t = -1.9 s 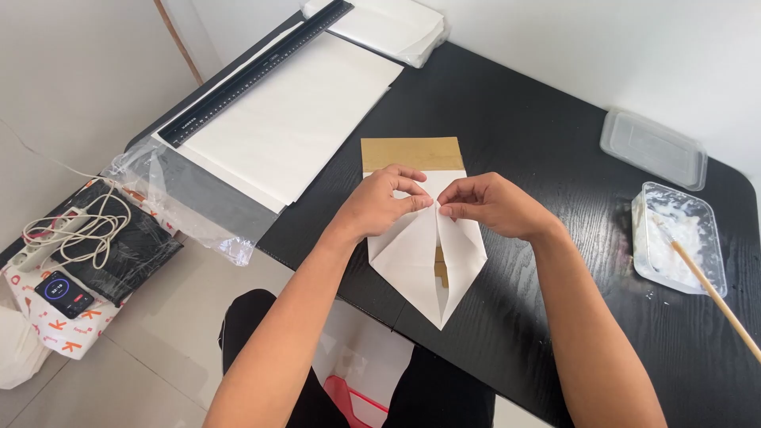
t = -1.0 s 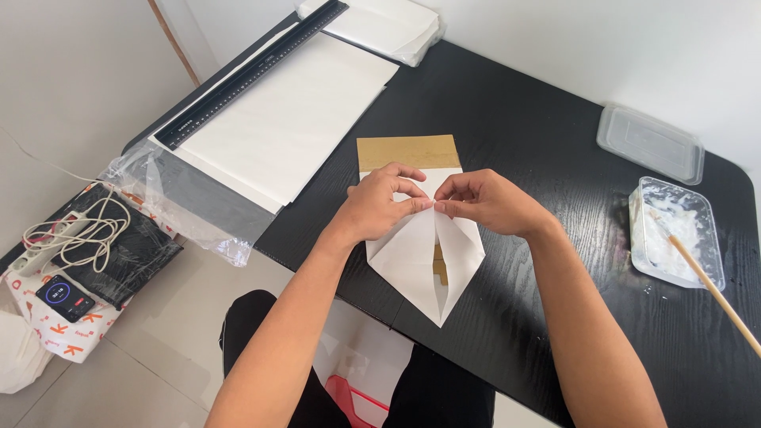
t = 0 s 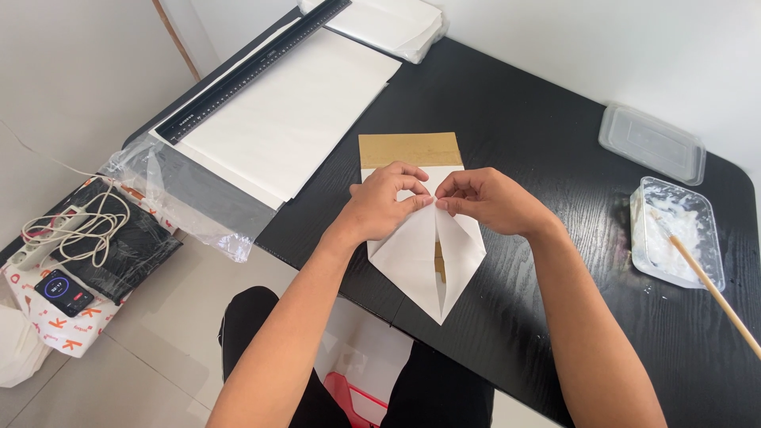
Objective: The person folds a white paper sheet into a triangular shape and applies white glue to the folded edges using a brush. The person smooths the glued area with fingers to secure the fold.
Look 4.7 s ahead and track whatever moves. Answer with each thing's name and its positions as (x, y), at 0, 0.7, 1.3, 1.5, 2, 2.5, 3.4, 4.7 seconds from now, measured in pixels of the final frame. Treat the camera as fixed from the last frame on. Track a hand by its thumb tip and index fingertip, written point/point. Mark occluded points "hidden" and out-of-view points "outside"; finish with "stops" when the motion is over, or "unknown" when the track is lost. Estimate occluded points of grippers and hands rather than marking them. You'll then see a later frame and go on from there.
white paper bag with brown strip: (422, 226) (421, 225) (413, 215) stops
left hand: (429, 198)/(432, 202) (423, 199)/(425, 199) (382, 230)/(381, 229) (380, 228)/(378, 230) (376, 244)/(378, 238) (415, 329)/(416, 311) (390, 233)/(395, 216) (412, 194)/(420, 191)
right hand: (439, 207)/(433, 202) (440, 202)/(435, 198) (474, 231)/(467, 226) (463, 250)/(457, 241) (450, 251)/(452, 242) (454, 250)/(452, 239) (449, 236)/(450, 223) (451, 236)/(450, 228)

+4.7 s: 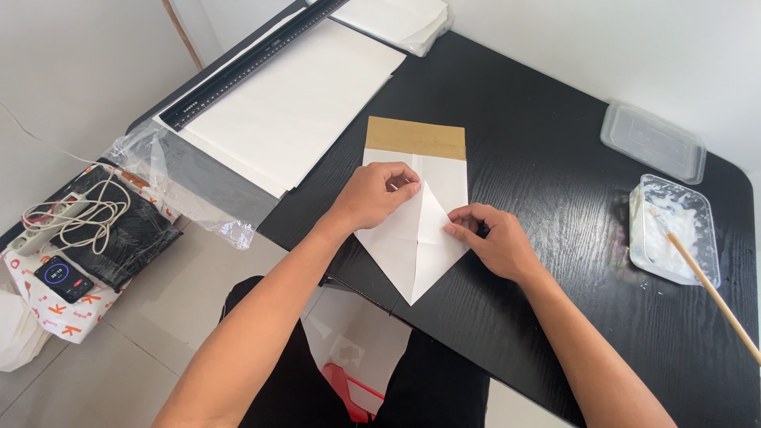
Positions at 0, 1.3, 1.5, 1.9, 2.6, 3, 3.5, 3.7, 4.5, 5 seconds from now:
left hand: (414, 186)/(422, 183) (433, 211)/(439, 199) (431, 200)/(436, 190) (423, 164)/(424, 164) (383, 235)/(391, 217) (384, 214)/(391, 203) (383, 213)/(389, 209) (382, 212)/(390, 207) (379, 228)/(386, 225) (412, 235)/(416, 209)
right hand: (451, 229)/(451, 222) (456, 240)/(460, 234) (456, 240)/(460, 234) (457, 236)/(457, 230) (455, 231)/(455, 225) (452, 225)/(449, 221) (441, 215)/(437, 207) (442, 213)/(438, 204) (443, 232)/(431, 222) (441, 230)/(434, 216)

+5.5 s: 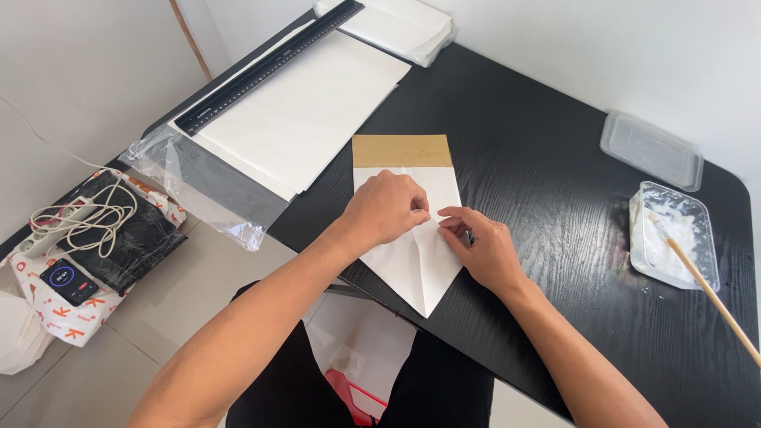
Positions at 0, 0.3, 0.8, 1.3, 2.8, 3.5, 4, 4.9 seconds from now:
left hand: (420, 211)/(423, 217) (419, 206)/(416, 216) (388, 233)/(394, 227) (387, 235)/(395, 229) (428, 231)/(436, 218) (427, 224)/(430, 215) (420, 211)/(422, 208) (386, 238)/(394, 230)
right hand: (446, 233)/(440, 216) (446, 233)/(440, 216) (446, 234)/(440, 225) (435, 246)/(434, 230) (438, 244)/(440, 212) (438, 246)/(442, 231) (440, 245)/(443, 233) (443, 238)/(439, 230)

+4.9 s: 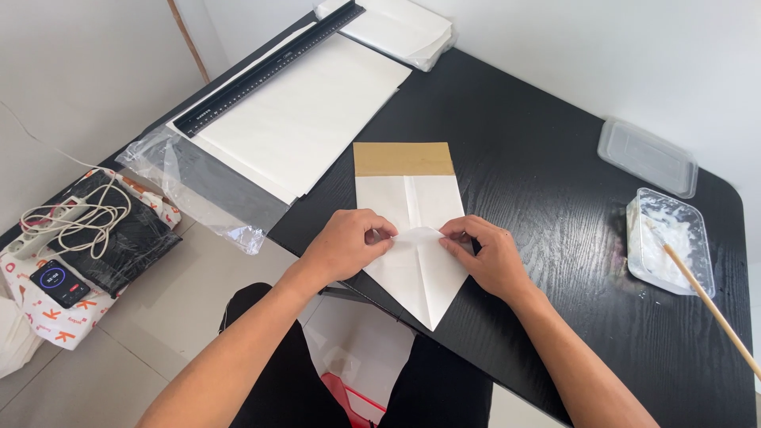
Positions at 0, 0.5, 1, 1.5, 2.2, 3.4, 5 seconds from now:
left hand: (389, 242)/(396, 233) (389, 242)/(395, 231) (447, 235)/(446, 227) (447, 227)/(449, 225) (401, 230)/(400, 220) (384, 235)/(386, 235) (379, 246)/(378, 243)
right hand: (445, 242)/(441, 234) (446, 239)/(442, 231) (448, 238)/(444, 231) (448, 241)/(447, 238) (449, 242)/(448, 228) (447, 277)/(446, 291) outside

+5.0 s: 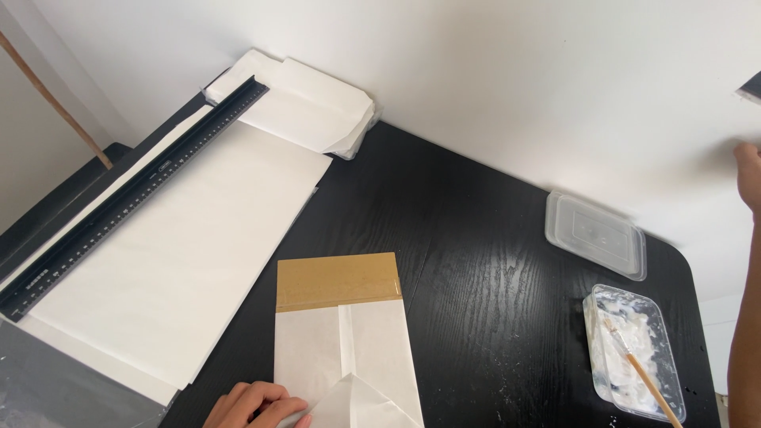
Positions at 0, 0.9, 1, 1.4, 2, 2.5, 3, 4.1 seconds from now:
white paper bag with brown strip: (346, 357) (343, 355) (343, 355) (343, 353) (349, 360) (353, 367) (347, 371) (355, 374)
left hand: (306, 412)/(306, 404) (306, 412)/(303, 401) (305, 412)/(302, 400) (303, 408)/(303, 401) (312, 407)/(305, 401) (319, 411)/(315, 399) (318, 426)/(315, 411) (320, 403)/(320, 400)
right hand: (742, 147)/(757, 163) (735, 139)/(747, 156) (734, 138)/(743, 156) (733, 134)/(744, 157) (712, 158)/(728, 152) (534, 290)/(527, 247) (412, 359)/(407, 315) (386, 395)/(381, 373)

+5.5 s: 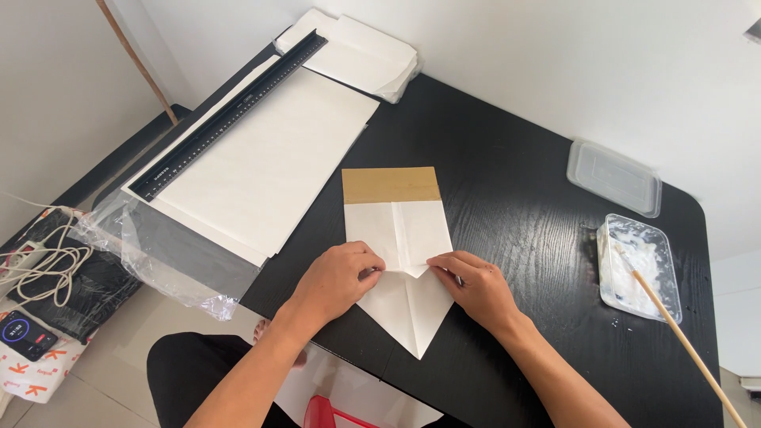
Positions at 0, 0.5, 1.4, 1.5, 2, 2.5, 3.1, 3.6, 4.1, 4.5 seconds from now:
left hand: (376, 271)/(382, 268) (376, 275)/(383, 275) (374, 286)/(393, 282) (375, 286)/(392, 282) (375, 287)/(390, 290) (385, 295)/(395, 303) (386, 296)/(396, 305) (388, 298)/(400, 305) stops
right hand: (439, 268)/(429, 263) (439, 277)/(429, 275) (431, 288)/(424, 282) (430, 286)/(422, 282) (429, 288)/(421, 295) (426, 295)/(413, 305) (431, 307)/(410, 310) (432, 309)/(409, 310) (436, 308)/(409, 307) (493, 254)/(473, 241)

